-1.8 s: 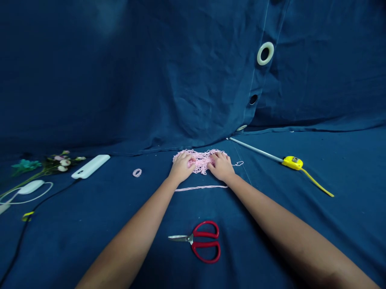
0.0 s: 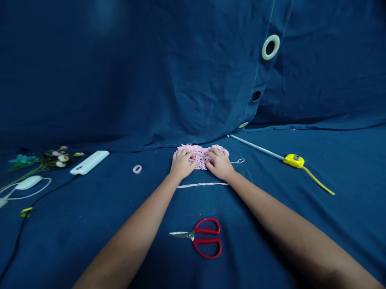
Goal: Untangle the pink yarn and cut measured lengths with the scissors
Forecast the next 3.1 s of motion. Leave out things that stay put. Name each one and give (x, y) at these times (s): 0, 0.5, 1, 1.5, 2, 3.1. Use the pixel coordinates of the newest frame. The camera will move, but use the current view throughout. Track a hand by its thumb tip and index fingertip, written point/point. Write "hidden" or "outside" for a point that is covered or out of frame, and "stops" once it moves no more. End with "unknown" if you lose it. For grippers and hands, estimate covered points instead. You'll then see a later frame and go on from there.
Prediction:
left hand: (195, 160)/(195, 160) (196, 159)/(195, 158) (196, 161)/(198, 158) (195, 160)/(193, 152) (195, 160)/(195, 158) (195, 160)/(193, 158)
right hand: (207, 161)/(204, 155) (207, 161)/(205, 154) (207, 162)/(205, 157) (203, 164)/(202, 156) (205, 165)/(201, 158) (205, 163)/(205, 166)

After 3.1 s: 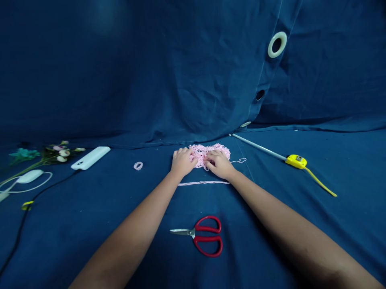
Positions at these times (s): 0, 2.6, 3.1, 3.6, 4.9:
cut lengths of pink yarn: (200, 183) (200, 183) (200, 183) (200, 183) outside
right hand: (206, 162)/(206, 164) (207, 161)/(205, 158) (208, 161)/(205, 158) (218, 156)/(215, 157) outside

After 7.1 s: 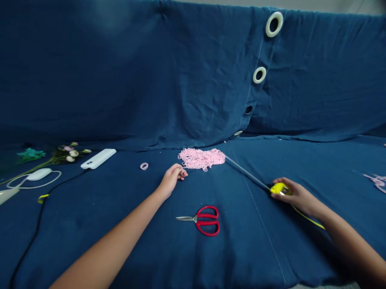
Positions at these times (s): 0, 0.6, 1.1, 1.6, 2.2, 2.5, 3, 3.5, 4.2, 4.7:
tangled pink yarn bundle: (202, 158) (201, 159) (202, 158) (212, 156) (202, 154) (203, 153) (206, 155) (210, 153) (204, 154) (205, 156)
yellow tape measure: (280, 190) (248, 191) stops
left hand: (182, 170)/(183, 172) (183, 176)/(183, 180) (177, 170)/(177, 175) (163, 167)/(164, 169) (165, 164)/(165, 168) (163, 164)/(164, 167) (171, 168)/(172, 172) unknown
right hand: (272, 193)/(272, 185) (243, 197)/(233, 188) (224, 163)/(227, 171) (248, 155)/(249, 159) (227, 111)/(228, 116) (243, 108)/(246, 113) (251, 146)/(260, 157) (242, 170)/(241, 175) (220, 162)/(220, 165) (223, 154)/(219, 158)

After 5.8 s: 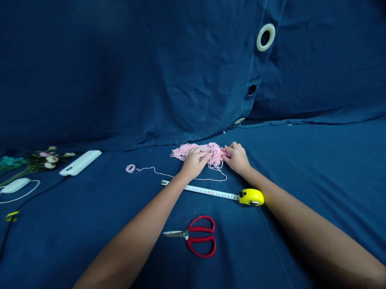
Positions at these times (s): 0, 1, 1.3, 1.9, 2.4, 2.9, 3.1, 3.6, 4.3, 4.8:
tangled pink yarn bundle: (202, 153) (202, 152) (205, 147) (205, 145) (207, 151) (208, 146) (206, 149) (206, 150) (202, 150) (200, 144)
left hand: (211, 155)/(212, 161) (202, 157)/(205, 154) (189, 143)/(187, 148) (168, 132)/(171, 138) (198, 158)/(197, 154) (186, 153)/(183, 150) (190, 152)/(190, 143) (184, 147)/(184, 150) (193, 155)/(191, 159) (168, 144)/(170, 150)
right hand: (222, 155)/(220, 151) (222, 156)/(223, 156) (239, 141)/(240, 143) (251, 136)/(252, 140) (228, 150)/(227, 142) (241, 137)/(240, 136) (229, 149)/(227, 139) (228, 149)/(228, 147) (224, 154)/(222, 151) (242, 135)/(239, 133)

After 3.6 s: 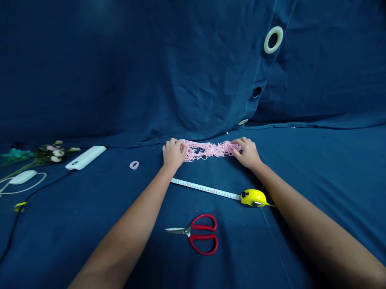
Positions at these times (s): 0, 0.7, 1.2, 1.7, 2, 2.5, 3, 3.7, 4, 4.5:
tangled pink yarn bundle: (208, 149) (204, 150) (203, 144) (206, 143) (208, 151) (209, 145) (205, 138) (203, 146) (201, 146) (198, 149)
left hand: (187, 146)/(187, 149) (196, 154)/(193, 158) (171, 143)/(173, 149) (169, 136)/(171, 136) (193, 150)/(193, 147) (191, 141)/(190, 141) (190, 136)/(190, 131) (181, 167)/(175, 168) (167, 167)/(169, 165) (169, 185)/(172, 183)
right hand: (231, 149)/(230, 147) (226, 154)/(224, 151) (245, 136)/(242, 134) (261, 133)/(260, 135) (237, 149)/(237, 144) (238, 131)/(238, 132) (233, 136)/(233, 134) (231, 147)/(230, 149) (209, 185)/(208, 181) (176, 190)/(176, 181)

